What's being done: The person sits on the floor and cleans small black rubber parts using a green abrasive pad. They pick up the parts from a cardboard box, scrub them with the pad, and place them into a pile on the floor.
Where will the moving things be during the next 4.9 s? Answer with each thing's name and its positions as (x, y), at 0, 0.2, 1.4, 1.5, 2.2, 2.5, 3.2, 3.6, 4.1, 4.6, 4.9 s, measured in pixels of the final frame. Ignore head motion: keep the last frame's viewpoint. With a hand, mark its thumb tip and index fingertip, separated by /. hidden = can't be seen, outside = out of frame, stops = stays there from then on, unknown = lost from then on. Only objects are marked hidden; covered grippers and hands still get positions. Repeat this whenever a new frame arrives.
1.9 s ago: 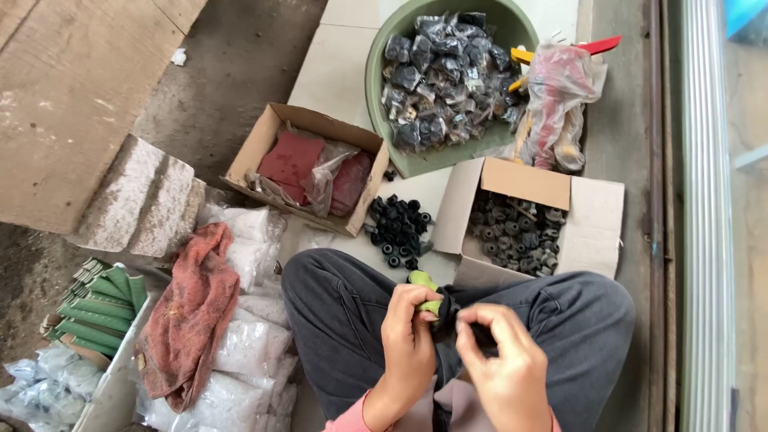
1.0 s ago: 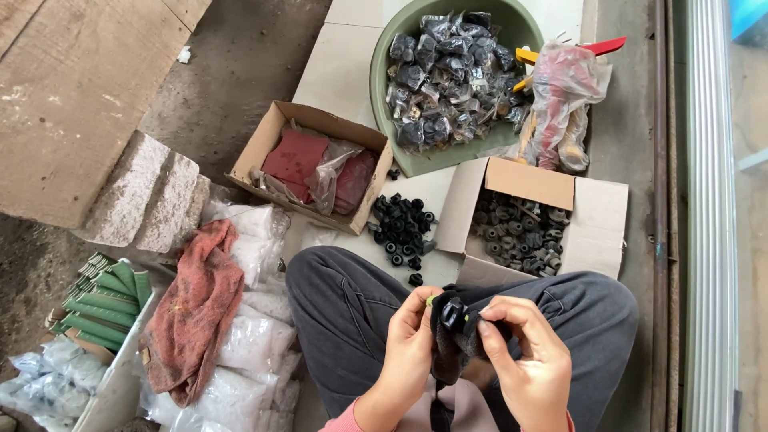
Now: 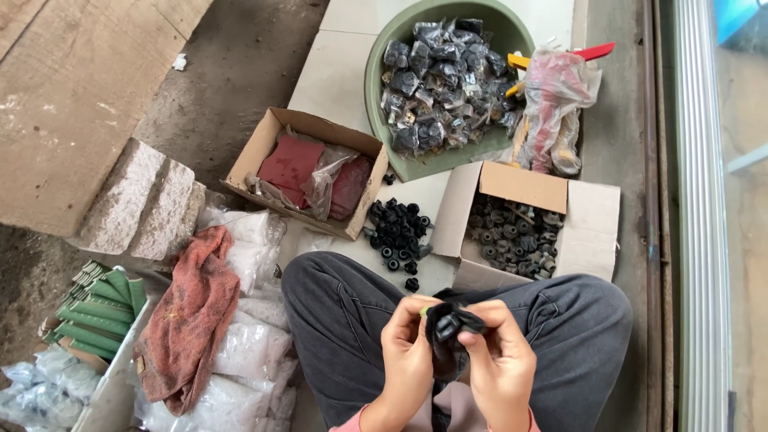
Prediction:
black and green scrubbing pad: (449, 332) (453, 339) (452, 336) (453, 337) (429, 296) (415, 272) (431, 339) (431, 280) (424, 283) (468, 283) (439, 272)
small black rubber part: (446, 325) (452, 321) (471, 308) (469, 307) (428, 262) hidden hidden hidden hidden hidden hidden
left hand: (432, 312)/(441, 316) (437, 320)/(456, 305) (451, 305)/(462, 290) (449, 305)/(461, 288) (418, 269)/(425, 268) (400, 248)/(406, 248) (474, 220)/(473, 221) (492, 243)/(488, 236) (500, 230)/(490, 228) (421, 243)/(430, 243) (422, 258)/(428, 255)
right hand: (466, 329)/(465, 328) (479, 316)/(473, 313) (499, 304)/(491, 315) (495, 304)/(483, 299) (446, 266)/(432, 273) (428, 244)/(417, 244) (466, 266)/(447, 264) (479, 277)/(462, 272) (464, 277)/(451, 269) (511, 272)/(504, 286) (442, 272)/(438, 251)

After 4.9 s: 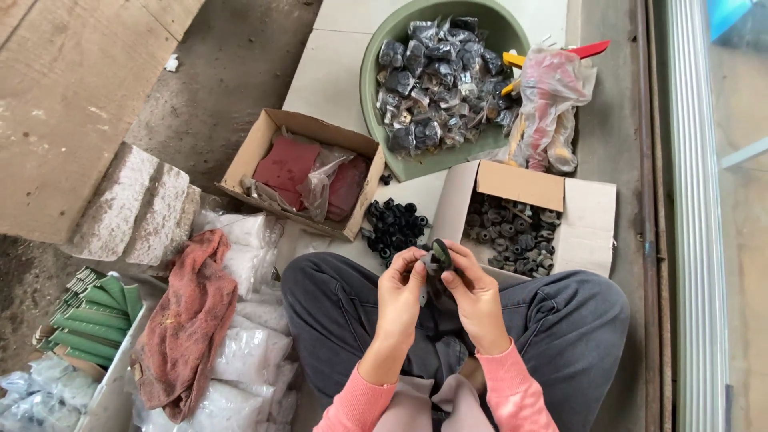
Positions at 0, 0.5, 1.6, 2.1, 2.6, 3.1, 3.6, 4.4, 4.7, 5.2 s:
black and green scrubbing pad: (440, 274) (450, 280) (462, 280) (480, 298) (458, 283) (461, 308) (458, 288) (467, 286) (459, 285) (477, 294)
small black rubber part: (431, 263) (439, 273) (448, 279) (442, 274) (451, 280) (436, 268) (443, 278) (456, 282) (447, 282) (459, 290)
left hand: (423, 260)/(429, 256) (432, 267)/(448, 264) (438, 271)/(454, 267) (428, 266)/(448, 267) (443, 281)/(445, 284) (422, 267)/(433, 275) (445, 285)/(437, 287) (465, 294)/(462, 258) (454, 291)/(457, 259) (462, 300)/(472, 270)
right hand: (443, 273)/(439, 252) (442, 282)/(451, 268) (466, 283)/(467, 274) (514, 291)/(502, 268) (464, 290)/(462, 283) (474, 298)/(478, 287) (470, 286)/(460, 276) (479, 295)/(462, 278) (462, 295)/(455, 271) (473, 299)/(468, 284)

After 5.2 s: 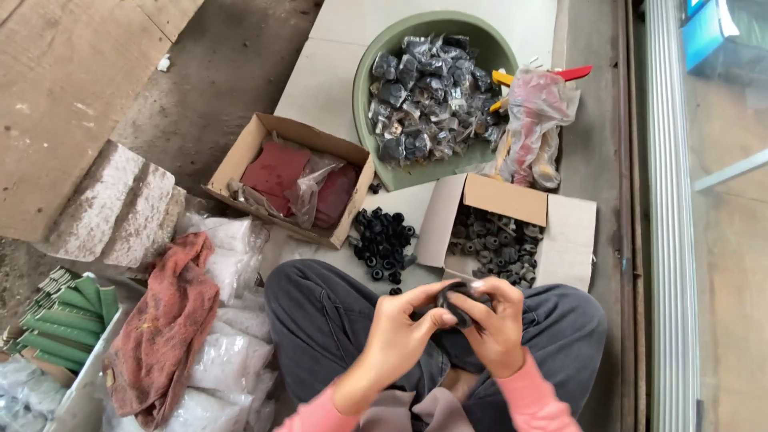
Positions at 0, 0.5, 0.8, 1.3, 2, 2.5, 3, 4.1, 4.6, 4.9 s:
black and green scrubbing pad: (462, 306) (472, 308) (477, 312) (450, 303) (461, 305) (452, 317) (480, 311) (470, 301) (436, 314) (465, 317)
small black rubber part: (445, 301) (460, 302) (461, 300) (434, 287) (436, 293) (435, 310) (444, 304) (428, 305) (428, 309) (435, 304)
left hand: (448, 311)/(458, 282) (470, 315)/(455, 297) (467, 310)/(453, 298) (453, 301)/(448, 293) (446, 305)/(443, 286) (458, 329)/(444, 318) (450, 316)/(450, 295) (421, 310)/(444, 302) (428, 306)/(432, 328) (420, 305)/(437, 330)
right hand: (458, 311)/(454, 296) (469, 314)/(471, 291) (474, 309)/(484, 326) (429, 325)/(434, 284) (454, 321)/(464, 307) (458, 325)/(445, 303) (476, 310)/(488, 307) (486, 290)/(480, 287) (443, 320)/(442, 304) (471, 299)/(473, 304)

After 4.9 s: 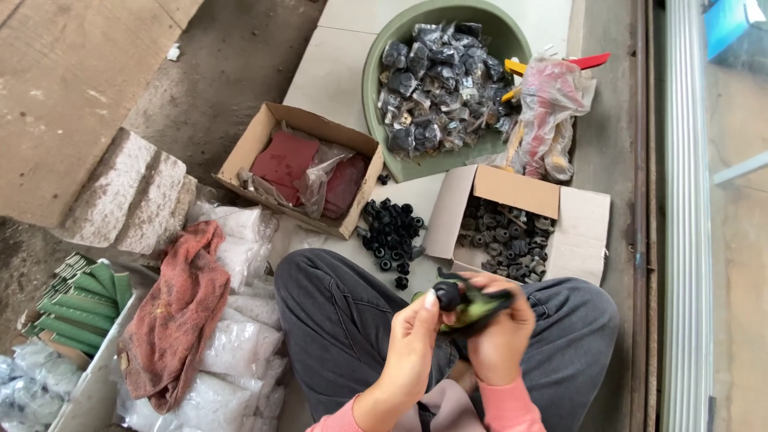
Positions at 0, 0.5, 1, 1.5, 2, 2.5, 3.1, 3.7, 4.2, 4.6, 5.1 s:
black and green scrubbing pad: (475, 307) (457, 302) (478, 306) (480, 304) (469, 303) (455, 309) (460, 311) (445, 305) (446, 310) (450, 305) (440, 315)
small black rubber part: (445, 294) (449, 301) (452, 308) (440, 292) (452, 301) (441, 299) (443, 300) (433, 302) (435, 298) (438, 303) (434, 320)
left hand: (430, 295)/(446, 320) (450, 315)/(463, 315) (452, 312)/(448, 291) (429, 297)/(438, 272) (450, 310)/(450, 298) (444, 309)/(436, 298) (434, 307)/(433, 278) (429, 306)/(440, 290) (422, 299)/(430, 282) (429, 293)/(439, 293) (438, 293)/(448, 318)
right hand: (481, 289)/(483, 294) (470, 302)/(463, 292) (495, 304)/(488, 284) (511, 305)/(507, 288) (489, 292)/(482, 271) (474, 318)/(475, 298) (481, 307)/(490, 286) (465, 303)/(462, 279) (467, 299)/(470, 283) (472, 293)/(470, 277) (458, 311)/(442, 309)

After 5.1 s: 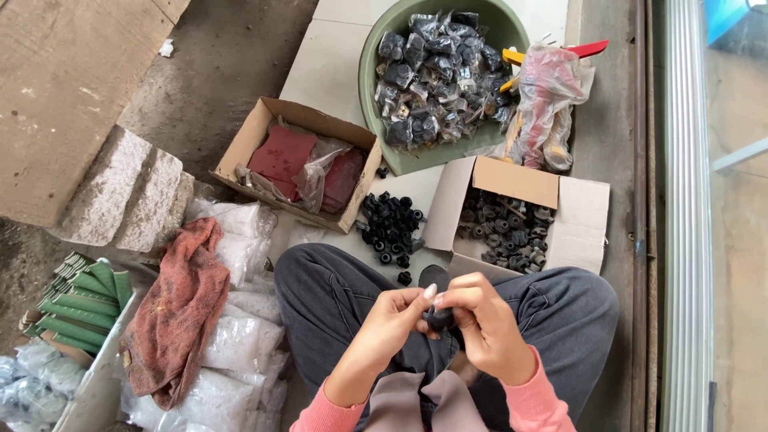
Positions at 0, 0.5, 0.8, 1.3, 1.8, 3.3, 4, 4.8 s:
black and green scrubbing pad: (438, 310) (441, 306) (438, 307) (448, 273) (456, 275) (458, 310) (458, 301) (456, 303)
small black rubber part: (433, 314) (433, 286) (437, 283) (432, 285) (433, 289) (445, 296) (450, 297) (440, 301)
left hand: (436, 288)/(446, 313) (427, 284)/(430, 270) (428, 287)/(438, 282) (429, 296)/(425, 275) (438, 297)/(434, 272) (448, 305)/(445, 279) (440, 299)/(456, 284) (451, 305)/(458, 288)
right hand: (457, 306)/(441, 304) (459, 290)/(453, 274) (452, 294)/(442, 278) (453, 298)/(448, 293) (464, 309)/(462, 304) (471, 301)/(458, 298) (473, 306)/(460, 298) (469, 309)/(458, 305)

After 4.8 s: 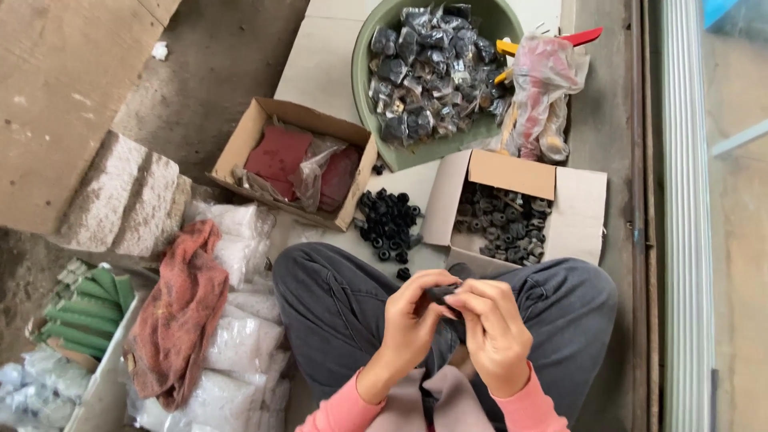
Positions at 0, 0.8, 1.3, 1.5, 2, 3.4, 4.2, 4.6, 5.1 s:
black and green scrubbing pad: (449, 296) (454, 287) (445, 289) (445, 293) (444, 297) (474, 286) (470, 291) (466, 310) (448, 310)
left hand: (446, 298)/(451, 282) (450, 293)/(458, 274) (447, 297)/(454, 282) (433, 293)/(443, 268) (441, 301)/(446, 279) (439, 290)/(447, 265) (434, 297)/(425, 297) (425, 292)/(425, 292) (424, 293)/(437, 292)
right hand: (462, 302)/(451, 298) (467, 285)/(457, 286) (459, 285)/(446, 284) (460, 283)/(449, 283) (458, 286)/(443, 285) (517, 287)/(531, 287) (510, 281)/(516, 272) (514, 324)/(526, 332) (474, 322)/(483, 322)

